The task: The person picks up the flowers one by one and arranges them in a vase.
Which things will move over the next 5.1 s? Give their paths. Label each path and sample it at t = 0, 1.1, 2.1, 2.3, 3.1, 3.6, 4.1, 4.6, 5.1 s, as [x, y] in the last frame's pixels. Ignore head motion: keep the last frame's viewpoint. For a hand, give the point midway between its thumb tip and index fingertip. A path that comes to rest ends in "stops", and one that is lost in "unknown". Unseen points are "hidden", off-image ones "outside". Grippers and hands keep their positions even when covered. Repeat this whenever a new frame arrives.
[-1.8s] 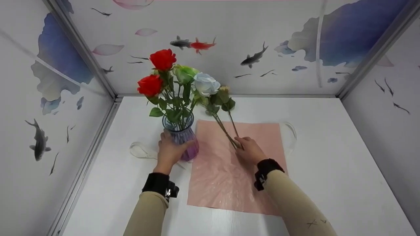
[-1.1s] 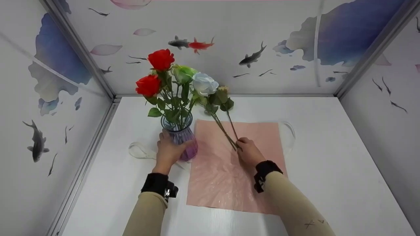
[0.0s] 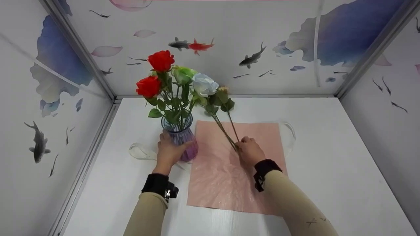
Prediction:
cream artificial sunflower: [227, 106] [228, 106] [231, 105] [232, 105] [248, 92] [257, 87] [270, 84] [298, 101] [302, 100]
right hand: [240, 147] [246, 145] [250, 145] [252, 144] [260, 144] [254, 143] [249, 143] [246, 142] [241, 140]

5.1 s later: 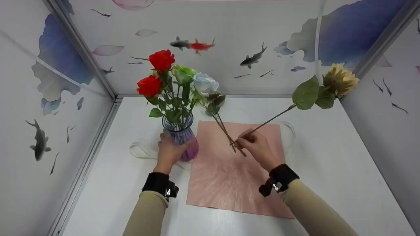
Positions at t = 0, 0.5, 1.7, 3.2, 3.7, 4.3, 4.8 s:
cream artificial sunflower: [302, 101] [303, 100] [298, 82] [273, 76] [264, 79] [243, 71] [230, 70]
right hand: [241, 140] [238, 136] [223, 121] [201, 118] [197, 118] [192, 122] [190, 123]

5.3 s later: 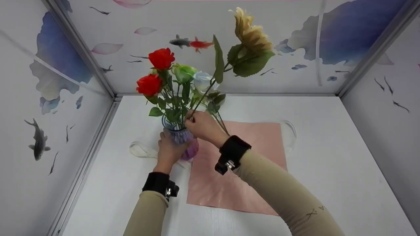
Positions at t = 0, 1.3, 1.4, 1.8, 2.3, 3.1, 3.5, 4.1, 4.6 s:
cream artificial sunflower: [226, 68] [225, 73] [216, 69] [223, 82] [225, 95] [222, 81] [219, 74] [219, 75] [212, 81]
right hand: [189, 122] [190, 119] [190, 120] [188, 119] [187, 120] [184, 112] [192, 99] [198, 96] [196, 101]

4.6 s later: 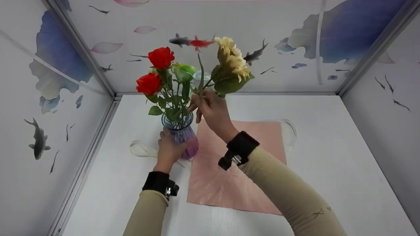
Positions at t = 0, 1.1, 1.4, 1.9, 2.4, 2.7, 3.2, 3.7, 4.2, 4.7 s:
cream artificial sunflower: [212, 80] [209, 97] [207, 97] [205, 99] [201, 99] [203, 101] [202, 99] [199, 93] [199, 92] [193, 87]
right hand: [196, 100] [200, 116] [199, 117] [198, 119] [195, 114] [197, 118] [197, 117] [195, 114] stops

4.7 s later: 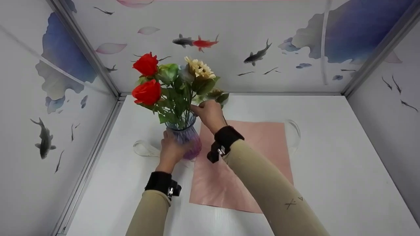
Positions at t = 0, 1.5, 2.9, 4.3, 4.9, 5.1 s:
cream artificial sunflower: [196, 88] [202, 95] stops
right hand: [198, 112] [224, 123] [236, 141] [239, 141] [242, 140] [244, 139]

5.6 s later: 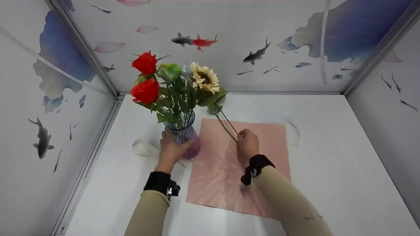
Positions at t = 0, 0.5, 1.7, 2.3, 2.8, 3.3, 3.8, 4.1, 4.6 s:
cream artificial sunflower: [219, 107] [221, 104] [277, 100] [278, 85] [275, 78] [266, 68] [242, 65] [239, 67] [228, 64]
right hand: [242, 135] [242, 136] [230, 133] [223, 130] [212, 120] [204, 115] [197, 118] [195, 120] [193, 118]

